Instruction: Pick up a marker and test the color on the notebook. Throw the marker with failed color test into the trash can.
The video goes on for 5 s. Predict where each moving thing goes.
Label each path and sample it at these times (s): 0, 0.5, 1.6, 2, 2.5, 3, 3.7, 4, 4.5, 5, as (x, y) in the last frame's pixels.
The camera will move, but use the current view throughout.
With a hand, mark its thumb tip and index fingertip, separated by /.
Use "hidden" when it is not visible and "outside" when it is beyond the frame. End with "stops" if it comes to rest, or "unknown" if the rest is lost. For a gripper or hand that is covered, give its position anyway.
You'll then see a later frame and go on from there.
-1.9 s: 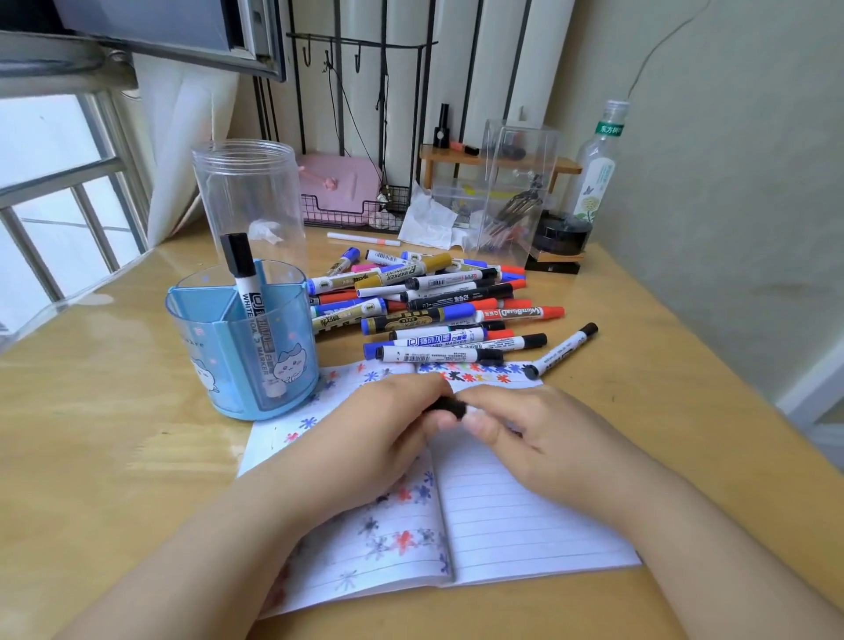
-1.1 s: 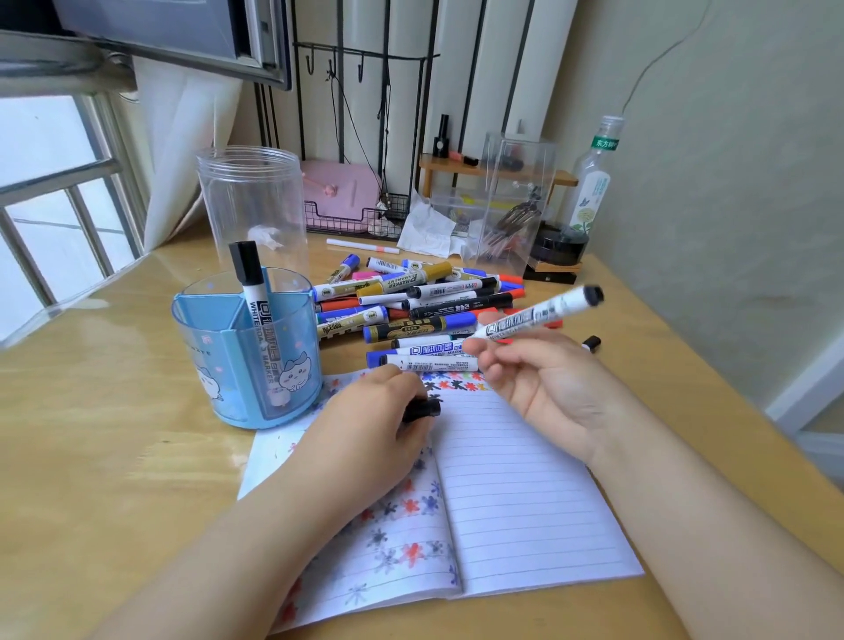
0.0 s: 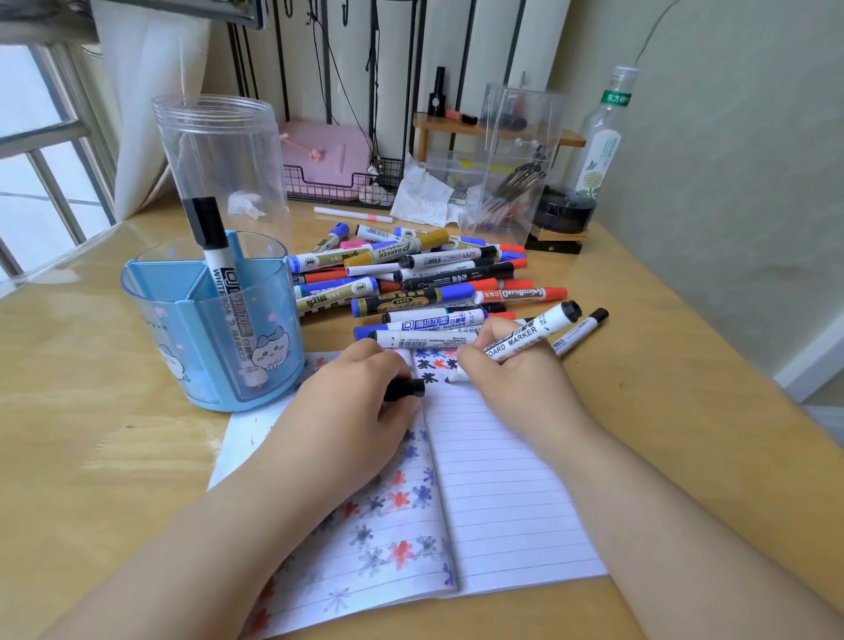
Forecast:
white whiteboard marker with black cap: (517, 342) (534, 335) (548, 340) (541, 305) outside outside hidden hidden hidden hidden
white whiteboard marker with black cap: (433, 339) (433, 339) (433, 339) (433, 339) (433, 339) (433, 339) (433, 339) (433, 339) (444, 337) (540, 322)
left hand: (421, 385)/(418, 368) (419, 376)/(418, 362) (461, 370)/(455, 359) (456, 351)/(464, 336) outside outside outside (580, 499)/(559, 449) (415, 387)/(413, 358) (426, 377)/(425, 352)
right hand: (461, 349)/(484, 362) (462, 327)/(485, 347) (509, 320)/(507, 361) (496, 279)/(479, 312) outside outside outside (642, 476)/(618, 407) (466, 332)/(461, 313) (514, 296)/(527, 282)

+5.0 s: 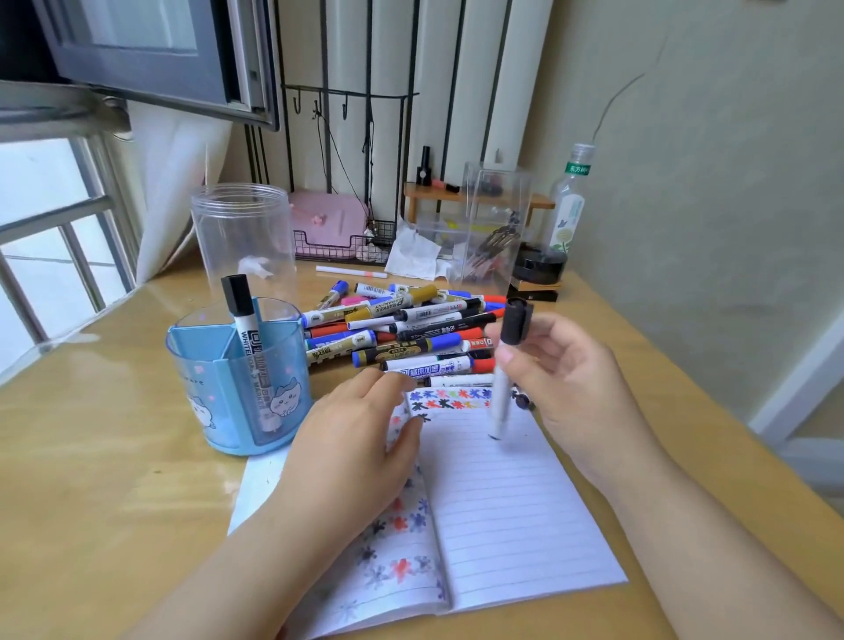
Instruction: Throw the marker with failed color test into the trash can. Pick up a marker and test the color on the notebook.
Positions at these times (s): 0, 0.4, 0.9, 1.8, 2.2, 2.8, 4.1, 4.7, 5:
white whiteboard marker with black cap: (506, 369) (481, 426) (473, 445) (471, 374) (500, 379) (496, 383) (484, 383) (485, 355) (692, 317)
left hand: (419, 418)/(418, 396) (440, 435)/(433, 425) (446, 439)/(434, 443) (414, 422)/(427, 402) (418, 424)/(428, 404) (417, 427)/(427, 408) (432, 415)/(433, 418) (435, 406)/(427, 404) (531, 447)/(522, 408)
right hand: (488, 348)/(497, 337) (458, 438)/(452, 428) (447, 441)/(433, 444) (440, 384)/(449, 378) (447, 384)/(462, 399) (444, 392)/(458, 404) (455, 378)/(467, 394) (439, 381)/(430, 381) (697, 368)/(664, 386)

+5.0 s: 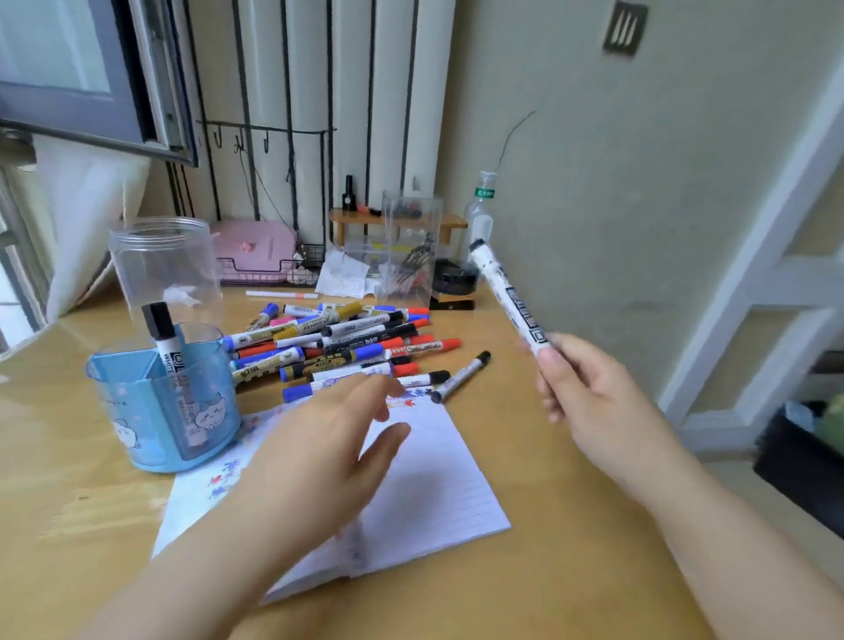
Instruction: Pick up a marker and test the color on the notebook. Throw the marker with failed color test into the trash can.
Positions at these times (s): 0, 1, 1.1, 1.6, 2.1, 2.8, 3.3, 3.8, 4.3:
white barcode marker with black cap: (460, 377) (460, 377) (460, 377) (460, 377) (455, 386) (409, 387) (399, 428) (403, 447) (409, 447)
left hand: (414, 421)/(410, 393) outside outside (597, 521)/(581, 500) (374, 436)/(377, 424) (345, 399)/(342, 404) (368, 429)/(360, 436) (375, 439)/(362, 454) (380, 439)/(360, 458)
right hand: (535, 348)/(516, 364) outside outside (624, 519)/(607, 482) (465, 381)/(436, 376) (419, 377)/(416, 373) (380, 437)/(376, 437) (372, 446)/(366, 448) (369, 447)/(362, 448)

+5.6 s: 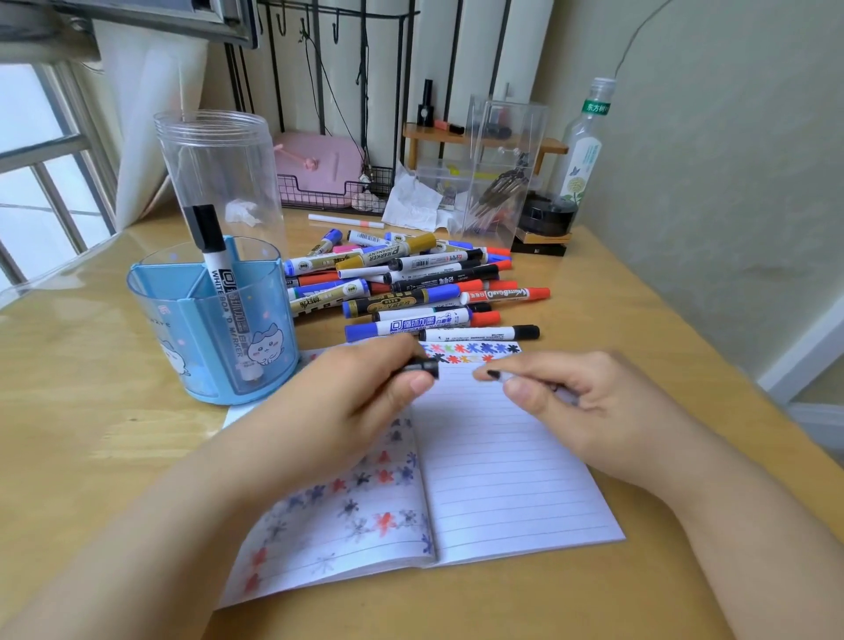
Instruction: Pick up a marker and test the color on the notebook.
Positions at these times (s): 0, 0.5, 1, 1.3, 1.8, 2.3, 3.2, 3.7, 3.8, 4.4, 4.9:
white barcode marker with black cap: (547, 387) (553, 393) (494, 327) (496, 323) (492, 324) (497, 326) (524, 306) (488, 319) (482, 319) (487, 327) (414, 304)
left hand: (440, 381)/(421, 398) (414, 375)/(410, 373) (409, 372)/(405, 368) (410, 372)/(406, 365) (412, 378)/(408, 370) (412, 378)/(408, 372) (415, 348)/(420, 356) (429, 356)/(435, 359) (429, 354)/(432, 357) (436, 362)/(418, 384) (380, 314)/(374, 327)
right hand: (486, 381)/(456, 384) (528, 331)/(520, 315) (440, 313)/(438, 339) (438, 335)/(461, 349) (441, 347)/(464, 354) (444, 342)/(463, 352) (453, 305)/(490, 325) (416, 324)/(454, 346) (412, 315)/(447, 341) (457, 319)/(485, 340) (458, 298)/(471, 286)

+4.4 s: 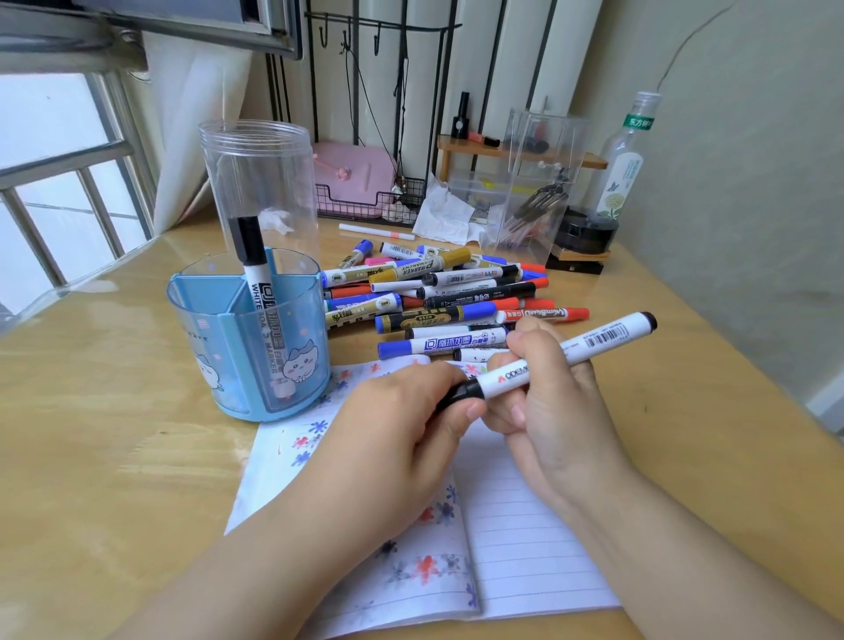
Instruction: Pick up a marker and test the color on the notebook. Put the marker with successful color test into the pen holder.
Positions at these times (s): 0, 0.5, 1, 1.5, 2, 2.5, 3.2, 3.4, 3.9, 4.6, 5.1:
white barcode marker with black cap: (547, 359) (465, 330) (296, 309) (257, 291) (238, 278) stops
white marker with black cap: (483, 355) (483, 355) (483, 355) (483, 355) (499, 355) (507, 355) (650, 354) (572, 392) (534, 432) (595, 397) (593, 309)
left hand: (487, 394)/(464, 415) (425, 337)/(417, 349) (309, 303)/(280, 312) (171, 359)/(152, 347) (408, 354)/(402, 347) (444, 367)/(445, 358) (459, 372)/(457, 361) (505, 382)/(491, 343) (511, 425)/(497, 435) (475, 375)/(459, 386) (476, 401)/(473, 386)
right hand: (502, 343)/(536, 369) (506, 322)/(521, 310) (293, 323)/(293, 303) (254, 244)/(290, 301) (482, 316)/(474, 309) (542, 345)/(529, 326) (612, 323)/(611, 311) (538, 393)/(509, 365) (509, 433)/(497, 429) (575, 388)/(540, 351) (531, 343)/(517, 330)

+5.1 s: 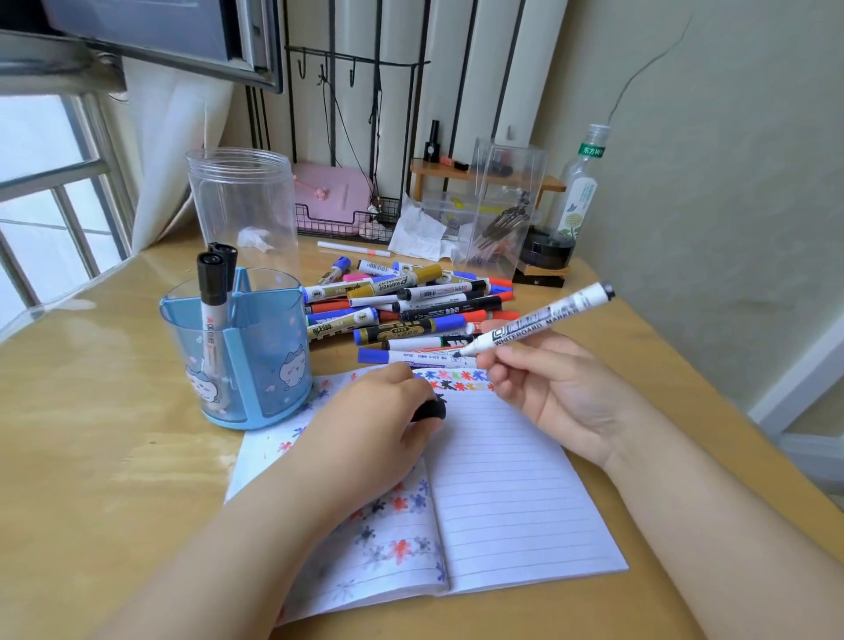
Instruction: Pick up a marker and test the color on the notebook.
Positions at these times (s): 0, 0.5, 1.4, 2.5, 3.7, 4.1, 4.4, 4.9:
white marker with black cap: (537, 321) (541, 363) (518, 368) (562, 350) (516, 350) (444, 367) (290, 187) (169, 323)
left hand: (445, 403)/(443, 391) (451, 414)/(446, 406) (452, 419)/(443, 418) (439, 385)/(441, 395) (465, 379)/(465, 393) (419, 358)/(414, 353) (288, 388)/(274, 387) (225, 414)/(225, 401)
right hand: (492, 351)/(479, 339) (476, 361)/(501, 375) (461, 375)/(490, 386) (491, 341)/(522, 365) (460, 344)/(469, 369) (432, 376)/(421, 361) (340, 213)/(335, 229) (241, 283)/(269, 317)

